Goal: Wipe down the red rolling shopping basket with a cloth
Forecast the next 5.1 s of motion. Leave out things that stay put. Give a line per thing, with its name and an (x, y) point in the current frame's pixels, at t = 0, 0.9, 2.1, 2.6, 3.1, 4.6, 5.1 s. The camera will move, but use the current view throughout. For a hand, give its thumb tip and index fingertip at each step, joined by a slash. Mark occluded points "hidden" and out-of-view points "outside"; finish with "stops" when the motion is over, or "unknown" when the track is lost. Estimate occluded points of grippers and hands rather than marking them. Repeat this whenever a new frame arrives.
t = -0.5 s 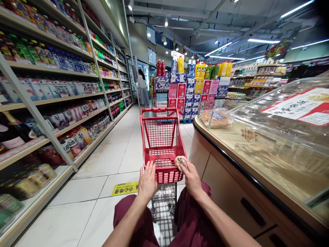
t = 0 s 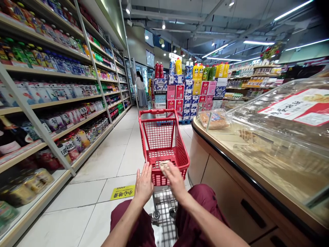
small whitish cloth: (180, 164) (179, 164) (186, 161) (168, 166) (160, 168) (173, 164) (187, 154)
left hand: (147, 181)/(151, 165) (147, 181)/(153, 164) (153, 181)/(158, 166) (152, 181)/(156, 167) (152, 181)/(156, 167) (145, 178)/(149, 166) (160, 173)/(166, 163)

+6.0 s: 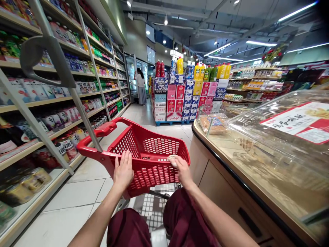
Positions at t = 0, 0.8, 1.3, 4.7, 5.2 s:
small whitish cloth: (173, 160) (171, 154) (180, 155) hidden (186, 153)
left hand: (134, 170)/(136, 155) (127, 173)/(130, 157) (125, 172)/(125, 156) (135, 170)/(135, 155) (135, 171)/(136, 155)
right hand: (177, 167)/(171, 159) (177, 157)/(171, 154) (177, 159)/(171, 155) unknown

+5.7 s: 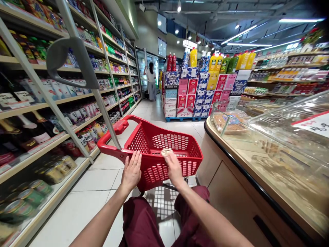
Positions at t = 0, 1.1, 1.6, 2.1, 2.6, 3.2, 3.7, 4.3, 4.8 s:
red rolling shopping basket: (157, 152) (154, 157) (152, 161) (157, 154) (157, 155) (156, 153) (156, 153) (155, 149) (154, 150)
small whitish cloth: (166, 153) (99, 123) (96, 106) (131, 181) (132, 163) (156, 157) (167, 176) (189, 158) (197, 162)
left hand: (137, 168)/(140, 153) (100, 163)/(107, 146) (101, 163)/(107, 147) (102, 166)/(107, 148) (115, 166)/(115, 150) (139, 166)/(142, 152) (146, 168)/(149, 154) (163, 165)/(167, 153) (166, 165)/(169, 154)
right hand: (168, 164)/(160, 154) (110, 135)/(97, 133) (108, 123)/(97, 119) (129, 181)/(128, 182) (135, 171)/(133, 169) (157, 161)/(153, 157) (168, 176)/(164, 174) (190, 167)/(187, 163) (202, 168)/(196, 165)

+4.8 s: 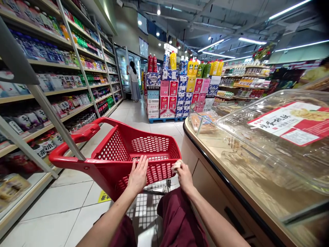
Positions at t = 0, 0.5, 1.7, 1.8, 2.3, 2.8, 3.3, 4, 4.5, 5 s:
red rolling shopping basket: (131, 158) (130, 157) (131, 157) (132, 157) (133, 158) (133, 158) (135, 156) (137, 153) (137, 153) (134, 156)
small whitish cloth: (176, 165) (155, 160) (159, 159) (175, 156) (168, 158) (158, 160) (150, 160) (158, 155) (151, 156) (152, 154)
left hand: (144, 173)/(148, 159) (142, 173)/(144, 160) (140, 174)/(143, 160) (139, 174)/(141, 159) (130, 176)/(131, 161) (131, 176)/(131, 161) (133, 175)/(133, 160) (139, 171)/(140, 157) (135, 172)/(136, 157) (118, 172)/(121, 156)
right hand: (181, 170)/(175, 169) (163, 164)/(159, 159) (167, 166)/(162, 158) (174, 163)/(169, 156) (168, 164)/(165, 156) (165, 166)/(162, 157) (160, 166)/(156, 157) (162, 161)/(160, 153) (160, 161)/(157, 153) (156, 161)/(152, 153)

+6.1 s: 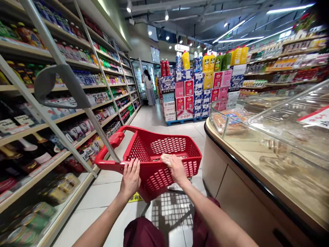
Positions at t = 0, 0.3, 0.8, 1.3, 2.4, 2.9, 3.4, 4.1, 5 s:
red rolling shopping basket: (154, 159) (156, 159) (156, 156) (156, 156) (154, 156) (154, 158) (159, 157) (162, 156) (166, 157)
small whitish cloth: (166, 158) (160, 160) (172, 154) hidden (182, 151) (191, 155) (204, 153) (188, 154) (190, 152)
left hand: (139, 176)/(140, 161) (145, 175)/(144, 161) (149, 172)/(149, 158) (149, 173)/(148, 159) (148, 173)/(148, 160) (147, 174)/(147, 161) (150, 172)/(150, 160) (155, 170)/(153, 158) (158, 172)/(157, 158)
right hand: (170, 165)/(165, 159) (169, 165)/(164, 157) (177, 160)/(172, 153) unknown

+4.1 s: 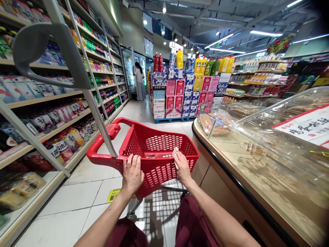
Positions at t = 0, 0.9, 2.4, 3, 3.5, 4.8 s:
red rolling shopping basket: (150, 155) (154, 156) (155, 159) (152, 161) (152, 161) (153, 152)
small whitish cloth: (176, 153) (178, 152) (133, 149) (89, 87) (108, 153) (157, 146)
left hand: (141, 170)/(141, 156) (145, 172)/(145, 157) (116, 169)/(116, 153) (112, 171)/(117, 156) (110, 173)/(115, 158) (137, 159)/(137, 151)
right hand: (186, 164)/(179, 153) (181, 162)/(173, 152) (137, 164)/(130, 153) (108, 121)/(89, 110) (123, 157)/(109, 155) (161, 163)/(155, 151)

